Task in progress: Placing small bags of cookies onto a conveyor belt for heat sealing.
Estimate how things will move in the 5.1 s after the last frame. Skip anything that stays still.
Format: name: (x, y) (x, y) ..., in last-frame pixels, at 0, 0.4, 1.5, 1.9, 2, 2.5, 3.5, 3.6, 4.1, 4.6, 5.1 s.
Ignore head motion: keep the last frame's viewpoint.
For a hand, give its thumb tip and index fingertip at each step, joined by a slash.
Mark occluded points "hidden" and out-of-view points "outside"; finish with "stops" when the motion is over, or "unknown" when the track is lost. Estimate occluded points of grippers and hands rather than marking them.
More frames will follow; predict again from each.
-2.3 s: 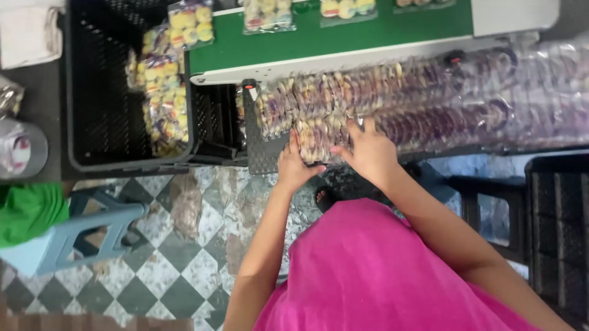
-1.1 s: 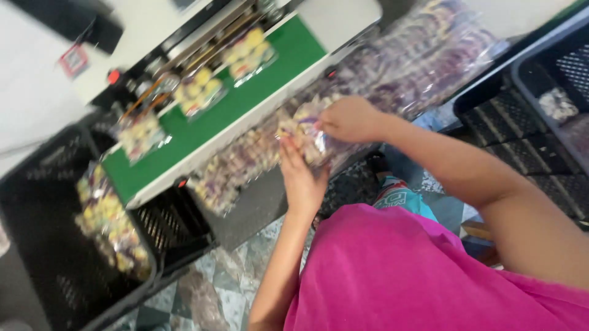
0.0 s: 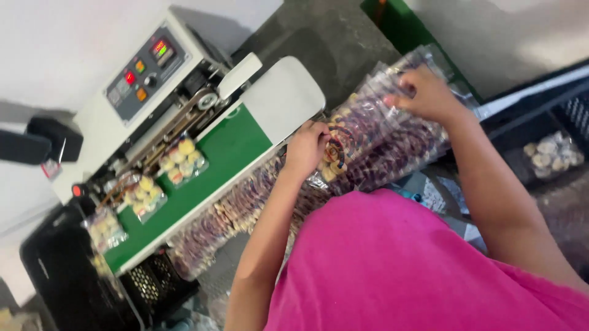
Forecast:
clear bag of yellow cookies: (333, 156) (319, 152) (211, 132) (229, 106) (220, 106) (133, 189) stops
clear bag of yellow cookies: hidden hidden (323, 150) (323, 150) (323, 150) (323, 150) (276, 158) (270, 158) (224, 138) (221, 99) (183, 145)
left hand: (328, 136)/(327, 133) (288, 142)/(281, 145) (222, 138)/(220, 135) (227, 109)/(222, 114) (221, 123)/(212, 124) (209, 155)/(203, 157) (254, 150)/(256, 158) (249, 152)/(244, 162) (233, 146)/(226, 138) (229, 103)/(223, 109) (221, 156)/(222, 158)
right hand: (386, 101)/(400, 85) (330, 186)/(319, 134) (250, 113)/(244, 110) (255, 65)/(258, 67) (244, 66)/(249, 67) (304, 103)/(308, 104) (292, 128)/(298, 128) (282, 126)/(292, 125) (268, 132)/(260, 120) (260, 62)/(263, 63) (247, 78)/(253, 75)

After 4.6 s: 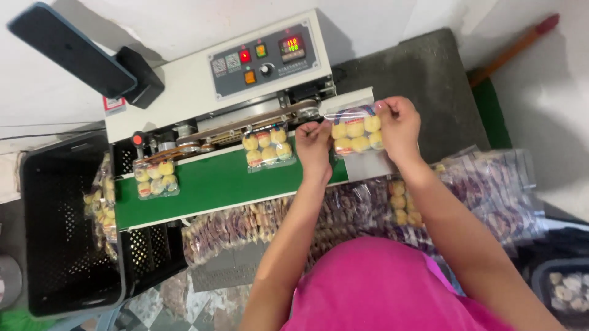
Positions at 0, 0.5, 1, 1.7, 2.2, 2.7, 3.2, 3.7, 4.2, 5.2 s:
clear bag of yellow cookies: (355, 131) (208, 174) stops
clear bag of yellow cookies: (405, 202) (405, 202) (414, 205) (392, 217) (363, 209) (355, 154) (334, 127) (266, 155) stops
clear bag of yellow cookies: hidden hidden hidden hidden hidden hidden hidden (415, 203) (418, 203) (371, 206)
left hand: (327, 123)/(316, 125) (298, 170)/(300, 173) (290, 172)/(289, 174) (370, 202)/(369, 207) (332, 190)/(328, 182) (329, 151)/(328, 152) (305, 146)/(299, 149) (292, 166)/(290, 172) (281, 171)/(279, 174) (343, 192)/(339, 192)
right hand: (382, 102)/(383, 104) (357, 108)/(363, 108) (426, 222)/(459, 206) (409, 197)/(414, 193) (387, 182)/(377, 178) (374, 149)/(381, 146) (349, 100)/(353, 102) (417, 176)/(425, 177) (430, 217)/(451, 211) (390, 183)/(407, 182)

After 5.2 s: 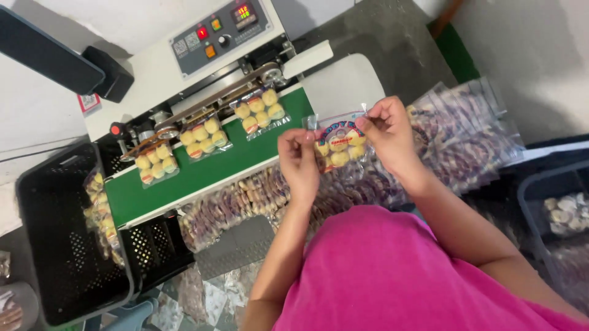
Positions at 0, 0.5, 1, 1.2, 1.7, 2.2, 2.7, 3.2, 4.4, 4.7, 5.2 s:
clear bag of yellow cookies: (341, 143) (311, 92) (299, 62) (282, 75) (210, 128) stops
clear bag of yellow cookies: hidden hidden hidden hidden (420, 134) (422, 154) (346, 143) (306, 100) (281, 86) (273, 100) (273, 100)
left hand: (310, 131)/(307, 132) (296, 113)/(295, 109) (279, 91)/(274, 96) (275, 122)/(273, 126) (273, 125)/(269, 133) (359, 160)/(356, 139) (303, 128)/(293, 135) (296, 112)/(290, 110) (271, 129)/(270, 126) (265, 133)/(264, 129) (255, 135)/(252, 134)
right hand: (357, 118)/(372, 115) (336, 94)/(334, 90) (325, 48)/(327, 47) (303, 52)/(310, 56) (424, 145)/(445, 134) (405, 148)/(409, 144) (363, 115)/(371, 116) (336, 92)/(331, 91) (301, 56)/(317, 54) (354, 83)/(361, 86) (421, 136)/(448, 127)

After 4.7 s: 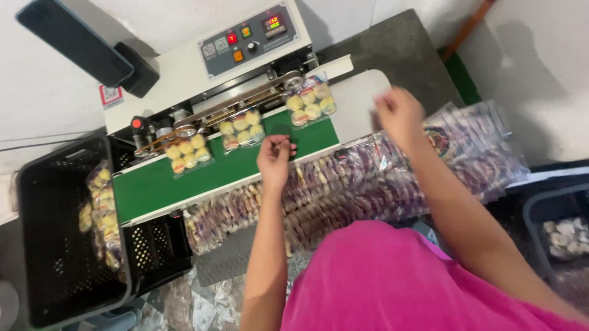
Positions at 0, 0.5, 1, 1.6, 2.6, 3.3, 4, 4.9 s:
clear bag of yellow cookies: (433, 141) (427, 148) (424, 152) (372, 133) (320, 100) (246, 132) stops
clear bag of yellow cookies: hidden hidden hidden (443, 145) (443, 145) (436, 148) hidden (344, 165)
left hand: (285, 142)/(285, 139) (275, 144)/(273, 142) (356, 162)/(355, 152) (344, 124)/(342, 122) (296, 119)/(293, 119) (289, 145)/(296, 145) (294, 158)/(298, 151) (308, 168)/(309, 164)
right hand: (377, 99)/(384, 103) (437, 155)/(463, 148) (435, 141)/(443, 143) (393, 115)/(402, 113) (333, 69)/(338, 71) (448, 146)/(475, 156) unknown

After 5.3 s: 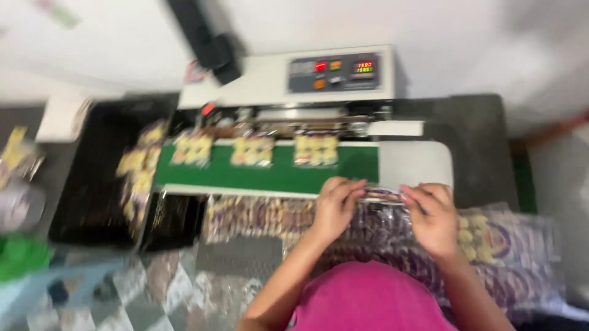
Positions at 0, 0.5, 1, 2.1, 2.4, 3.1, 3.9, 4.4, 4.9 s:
clear bag of yellow cookies: (382, 195) (400, 143) (302, 153) stops
clear bag of yellow cookies: (481, 237) (481, 237) hidden (468, 241) (374, 264) (362, 227) (394, 163) (381, 142) (369, 153)
left hand: (361, 190)/(363, 183) (369, 142)/(358, 144) (328, 174)/(330, 174) (349, 215)/(351, 203) (364, 234)/(368, 232) (338, 212)/(346, 199) (377, 144)/(363, 146) (346, 153)/(343, 148) (330, 174)/(334, 170)
right hand: (406, 196)/(405, 186) (423, 132)/(425, 135) (429, 142)/(432, 138) (489, 235)/(491, 236) (397, 230)/(404, 234) (393, 202)/(401, 201) (424, 141)/(425, 140) (405, 118)/(409, 122) (420, 167)/(417, 165)

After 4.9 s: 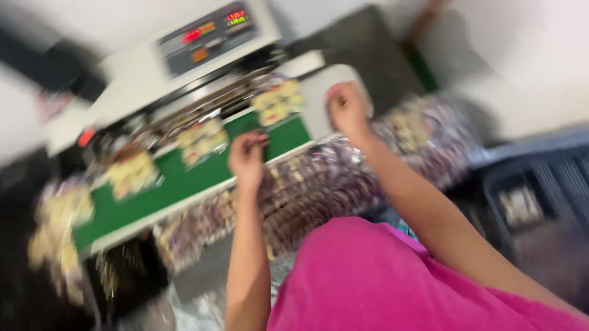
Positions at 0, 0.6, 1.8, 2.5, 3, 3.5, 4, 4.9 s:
clear bag of yellow cookies: (519, 206) (562, 199) (563, 191) (337, 157) (355, 165) (339, 132) (315, 94) (281, 81)
clear bag of yellow cookies: hidden (518, 200) (525, 203) (339, 158) (338, 161) stops
left hand: (258, 145)/(259, 139) (272, 158)/(271, 154) (374, 209)/(381, 205) (273, 208)/(278, 210) (347, 162)/(338, 140) (308, 124)/(298, 130) (293, 119)/(290, 111) (253, 119)/(249, 124)
right hand: (334, 97)/(331, 97) (542, 204)/(554, 200) (559, 199)/(551, 194) (355, 151)/(359, 148) (359, 151)/(366, 147) (348, 111)/(362, 111) (330, 100)/(327, 91) (296, 58)/(302, 58)

